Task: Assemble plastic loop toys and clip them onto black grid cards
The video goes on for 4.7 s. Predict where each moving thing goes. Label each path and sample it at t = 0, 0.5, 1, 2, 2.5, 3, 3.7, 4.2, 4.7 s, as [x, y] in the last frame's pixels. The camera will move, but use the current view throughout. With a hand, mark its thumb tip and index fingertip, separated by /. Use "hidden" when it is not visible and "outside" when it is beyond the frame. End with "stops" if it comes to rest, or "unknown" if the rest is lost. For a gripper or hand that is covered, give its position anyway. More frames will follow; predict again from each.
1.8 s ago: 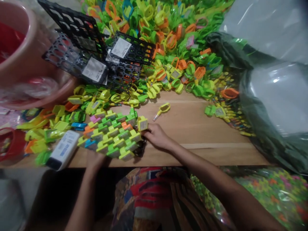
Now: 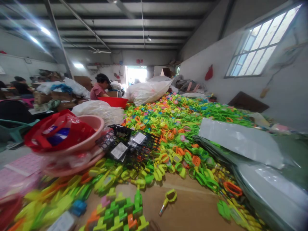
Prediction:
black grid card filled with loop toys: hidden hidden outside [110, 226] [112, 230] outside [112, 219] [111, 223] [109, 218]
yellow loop toy: [169, 198] [169, 198] [169, 198] [155, 199] [146, 206] hidden hidden hidden hidden
green loop toy: [138, 198] [138, 198] [138, 198] [138, 198] [138, 198] [138, 198] outside outside outside

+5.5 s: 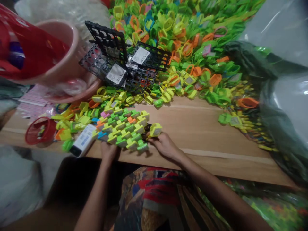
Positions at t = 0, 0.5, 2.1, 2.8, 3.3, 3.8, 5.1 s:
black grid card filled with loop toys: [123, 129] [124, 132] [122, 131] [125, 135] [127, 134] [124, 135] [124, 133]
green loop toy: [142, 147] [143, 148] [142, 150] [140, 154] [142, 153] [142, 153] [136, 155]
yellow loop toy: [155, 130] [146, 138] [145, 140] [145, 145] [146, 144] [146, 144] [142, 146]
green loop toy: hidden hidden [161, 124] [150, 136] [151, 136] [150, 136] [147, 138]
orange loop toy: hidden hidden [170, 96] [170, 96] [170, 95] [171, 107] [152, 129]
right hand: [149, 139]/[146, 140] [149, 140]/[144, 143] [172, 126]/[171, 127] [152, 141]/[145, 141] [170, 100]/[169, 101] [171, 103]/[165, 101] [155, 138]/[148, 137]

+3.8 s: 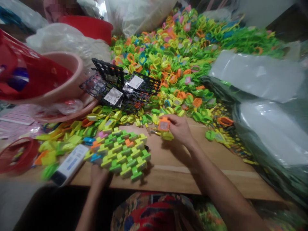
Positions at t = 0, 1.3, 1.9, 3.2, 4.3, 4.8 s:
black grid card filled with loop toys: [118, 154] [118, 152] [119, 153] [121, 153] hidden [167, 151]
orange loop toy: [164, 125] [147, 147] [147, 148] [145, 148] hidden [190, 172]
yellow loop toy: [164, 129] [164, 129] [162, 127] [150, 142] hidden [200, 173]
clear plastic bag: [272, 132] [272, 132] [272, 132] [272, 132] [272, 132] [270, 123]
right hand: [164, 122]/[159, 120] [151, 156]/[144, 155] [153, 133]/[154, 134] [157, 151]/[150, 152] [276, 137]/[281, 133] [299, 122]/[291, 126]

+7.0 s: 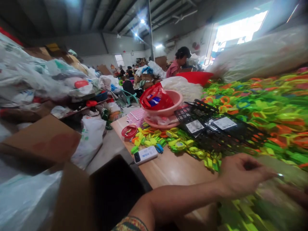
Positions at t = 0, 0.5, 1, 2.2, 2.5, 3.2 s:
black grid card filled with loop toys: [245, 217] [245, 217] [245, 217] outside outside outside
clear plastic bag: [274, 183] [274, 189] [258, 175] [270, 198] [260, 194] [243, 188]
left hand: [286, 173]/[268, 174] [242, 158]/[265, 153] [238, 162]/[247, 143] [222, 196]/[224, 196] unknown

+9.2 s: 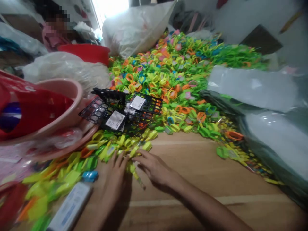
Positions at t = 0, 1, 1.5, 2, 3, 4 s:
green loop toy: [222, 152] [222, 152] [222, 152] [222, 152] [215, 161] hidden
left hand: [121, 169]/[130, 156] [163, 145]/[162, 147] [179, 91]/[175, 90] [180, 98]/[176, 96] [225, 151]/[229, 151] [211, 164]/[209, 163]
right hand: [144, 164]/[132, 160] [232, 140]/[224, 137] [221, 128]/[219, 126] [215, 128]/[212, 125] [245, 169]/[234, 161] [219, 162]/[214, 159]

